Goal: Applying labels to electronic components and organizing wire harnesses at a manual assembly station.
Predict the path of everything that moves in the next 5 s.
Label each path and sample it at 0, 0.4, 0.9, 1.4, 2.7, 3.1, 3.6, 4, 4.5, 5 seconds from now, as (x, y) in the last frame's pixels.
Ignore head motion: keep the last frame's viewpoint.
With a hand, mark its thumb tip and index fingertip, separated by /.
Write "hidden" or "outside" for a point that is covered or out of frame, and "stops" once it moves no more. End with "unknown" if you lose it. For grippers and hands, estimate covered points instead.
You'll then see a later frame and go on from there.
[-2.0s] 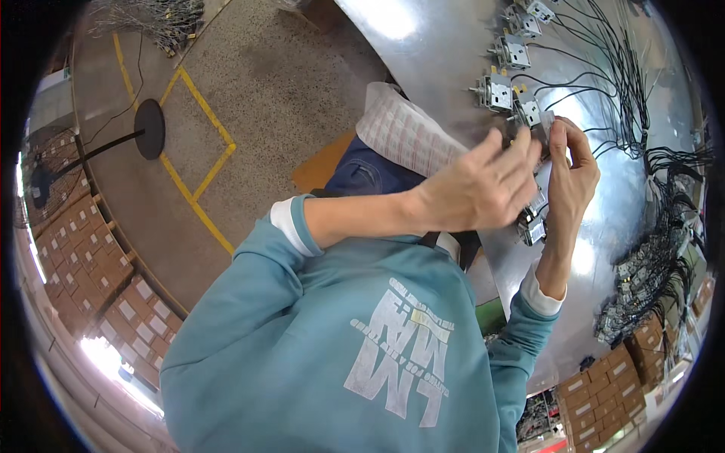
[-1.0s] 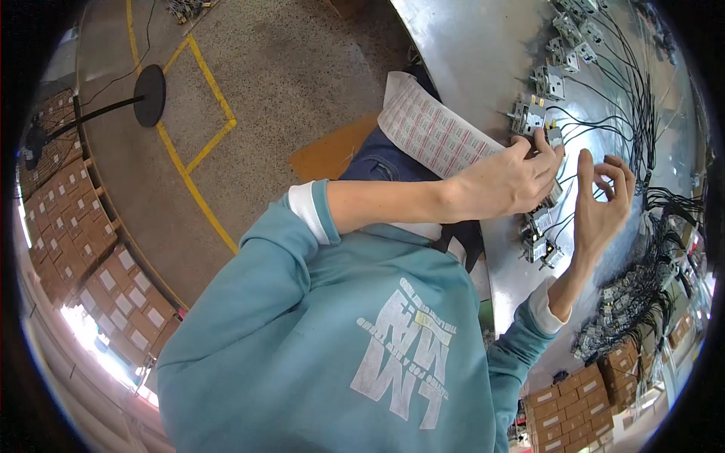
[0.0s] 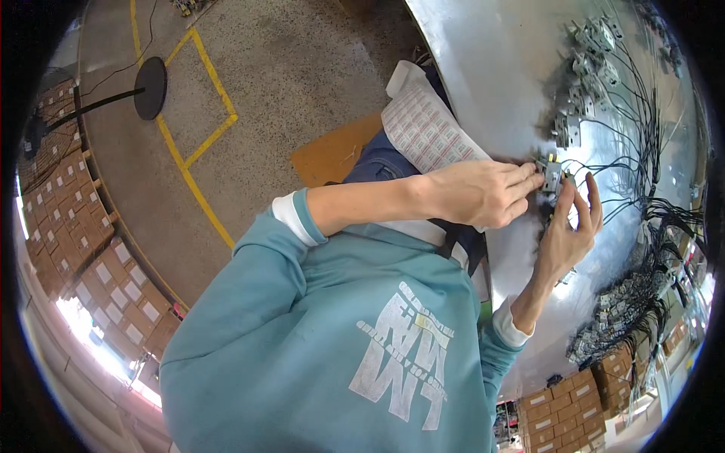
white sheet of red-printed labels: (426, 129) (424, 139) (425, 140) (425, 143) (404, 145) (461, 185) (461, 194) (467, 199) (473, 207) (474, 214)
bundle of black wires with metal thermostats: (606, 153) (584, 203) stops
small white adhesive label: hidden hidden hidden hidden hidden hidden hidden hidden (546, 229) (568, 261)
left hand: (508, 203)/(516, 187) (500, 223)/(512, 208) (500, 225)/(511, 209) (502, 226)/(511, 211) (467, 232)/(469, 225) (514, 213)/(521, 205) (497, 200)/(494, 182) (502, 206)/(505, 188) (502, 216)/(512, 201) (520, 221)/(520, 213)
right hand: (567, 186)/(568, 180) (558, 202)/(556, 198) (552, 203)/(553, 199) (551, 206)/(553, 201) (511, 229)/(523, 240) (500, 249)/(530, 247) (478, 213)/(475, 211) (487, 215)/(496, 211) (506, 231)/(540, 232) (515, 239)/(568, 260)

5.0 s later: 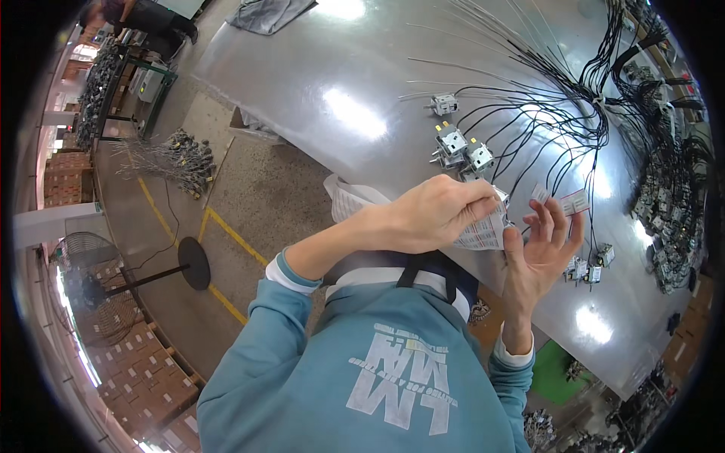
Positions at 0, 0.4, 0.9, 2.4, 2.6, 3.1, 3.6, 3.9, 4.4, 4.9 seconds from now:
white sheet of red-printed labels: (453, 232) (372, 210) (390, 235) (414, 234) (415, 232) (416, 231) (420, 234) (428, 230) stops
small white adhesive label: (574, 203) (587, 206) (595, 200) (568, 114) (563, 115) (550, 127) hidden hidden hidden hidden
small white adhesive label: (540, 194) (550, 209) (543, 210) hidden hidden hidden hidden hidden hidden hidden
left hand: (493, 208)/(495, 203) (501, 245)/(484, 240) (484, 278)/(491, 257) (524, 271)/(522, 254) (529, 270)/(526, 252) (528, 269)/(526, 255) (535, 271)/(532, 257) (544, 271)/(539, 255) stops
right hand: (511, 227)/(577, 203) (528, 238)/(587, 209) (535, 236)/(590, 203) (537, 182)/(569, 124) (539, 190)/(564, 125) (546, 186)/(552, 123) (544, 155)/(547, 155) (549, 156)/(553, 159) (542, 152)/(563, 164) (560, 135)/(563, 131)

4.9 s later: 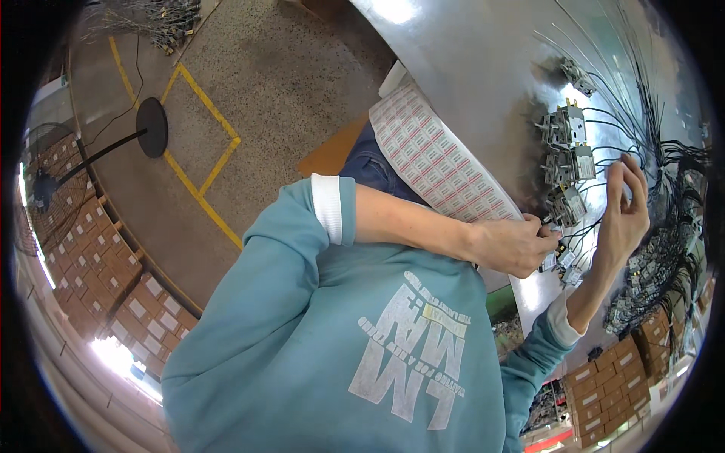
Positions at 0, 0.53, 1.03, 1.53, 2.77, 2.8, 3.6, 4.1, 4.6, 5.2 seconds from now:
white sheet of red-printed labels: (434, 157) (438, 158) (438, 159) (441, 156) (423, 153) (420, 153) (402, 147) (474, 188) (449, 161) (456, 161)
bundle of black wires with metal thermostats: (612, 159) (612, 159) (612, 159) (612, 159) (607, 160) (605, 162) (589, 168) stops
left hand: (528, 257)/(530, 240) (530, 258)/(535, 243) (532, 260)/(535, 247) (532, 260)/(537, 244) (512, 244)/(518, 227) (511, 242)/(517, 225) (499, 246)/(507, 234) (525, 189)/(524, 178) (491, 161)/(495, 149) (487, 139)/(489, 131)
right hand: (613, 165)/(614, 160) (596, 132)/(595, 121) (592, 128)/(593, 118) (590, 125)/(591, 123) (559, 188)/(579, 142) (563, 191)/(582, 146) (569, 255)/(569, 239) (486, 198)/(512, 191) (485, 174)/(490, 170) (494, 194)/(507, 190)

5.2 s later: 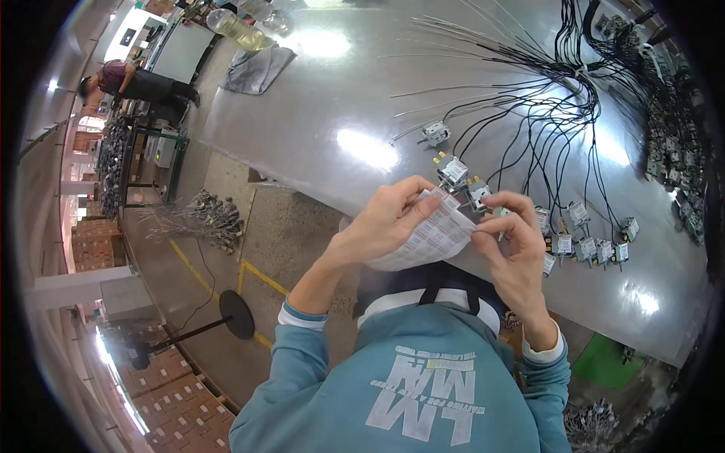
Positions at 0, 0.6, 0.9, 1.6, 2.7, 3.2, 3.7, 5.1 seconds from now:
white sheet of red-printed labels: (428, 236) (449, 240) (458, 253) (401, 251) (413, 250) (413, 253) (397, 251) (408, 255)
bundle of black wires with metal thermostats: (538, 145) (538, 145) (538, 145) (538, 145) (538, 145) (547, 169) (548, 180) (541, 190)
small white adhesive label: hidden (531, 156) (567, 153) (566, 131) (579, 120) (597, 164) (580, 184) (546, 155)
small white adhesive label: hidden (492, 167) (516, 180) (529, 170) (537, 183) (547, 222) (526, 240) hidden
left hand: (437, 206)/(442, 199) (453, 205)/(457, 201) (479, 220)/(464, 219) (506, 261)/(498, 246) (526, 256)/(519, 240) (532, 296)/(535, 278) (504, 285)/(499, 269) (507, 292)/(508, 281)
right hand: (474, 237)/(477, 227) (479, 217)/(532, 159) (508, 218)/(567, 159) (534, 204)/(565, 136) (536, 196)/(576, 128) (550, 217)/(594, 172) (535, 235)/(574, 193) (497, 230)/(545, 167)

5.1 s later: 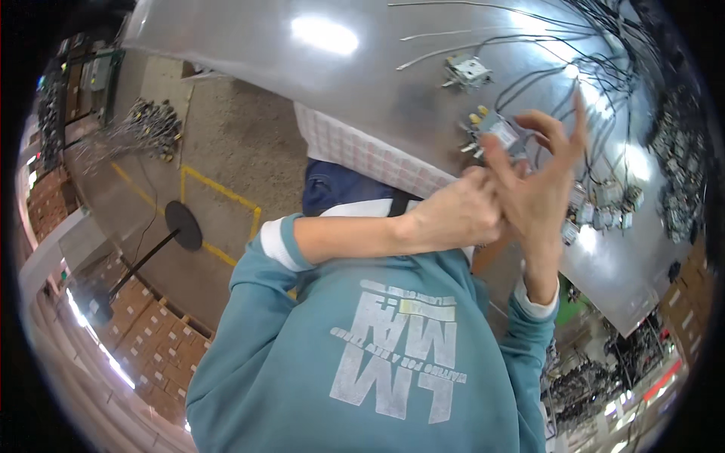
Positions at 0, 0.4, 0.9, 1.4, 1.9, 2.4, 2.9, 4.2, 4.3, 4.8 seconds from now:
white sheet of red-printed labels: (368, 152) (359, 152) (364, 150) (358, 146) (352, 145) (361, 148) (371, 144) (365, 133) stops
bundle of black wires with metal thermostats: (561, 113) (574, 115) (573, 114) (563, 82) stops
small white adhesive label: (574, 77) (521, 52) (573, 167) hidden hidden hidden hidden hidden hidden hidden
left hand: (485, 214)/(487, 201) (476, 214)/(482, 202) (486, 207)/(484, 193) (478, 205)/(479, 191) (479, 187)/(465, 167) (478, 185)/(474, 159) (488, 181)/(488, 155) (497, 162)/(495, 139) (499, 161)/(496, 137) (492, 167)/(488, 145)
right hand: (492, 140)/(570, 89) (483, 143)/(532, 68) (556, 233)/(568, 167) (512, 148)/(518, 144) (513, 144)/(518, 146) (511, 141)/(522, 149) (521, 100)/(551, 51) (561, 147)/(560, 131) (560, 146)/(559, 143) (536, 142)/(535, 136)

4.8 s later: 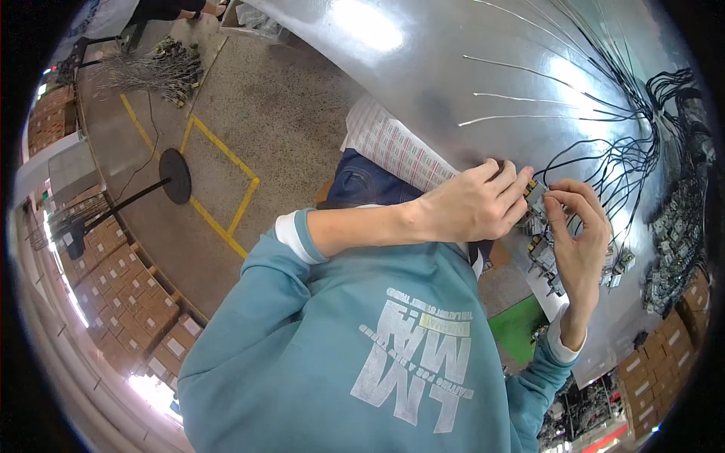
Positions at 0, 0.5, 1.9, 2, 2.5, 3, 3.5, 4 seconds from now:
white sheet of red-printed labels: (397, 145) (396, 147) (411, 146) (404, 143) (410, 100) (348, 63) (334, 85) (361, 101)
bundle of black wires with metal thermostats: (603, 170) (603, 170) (598, 166) (598, 162) (575, 157) (587, 114) outside hidden
left hand: (507, 209)/(510, 189) (504, 211)/(507, 190) (472, 131)/(461, 130) (462, 124)/(449, 125) (421, 42)/(409, 49) (321, 21)/(326, 36) (294, 60)/(302, 81) (336, 69)/(339, 85)
right hand: (553, 201)/(553, 195) (544, 206)/(548, 200) (627, 160)/(648, 159) (631, 166)/(655, 169) (615, 155)/(608, 155) (618, 118)/(608, 113) unknown

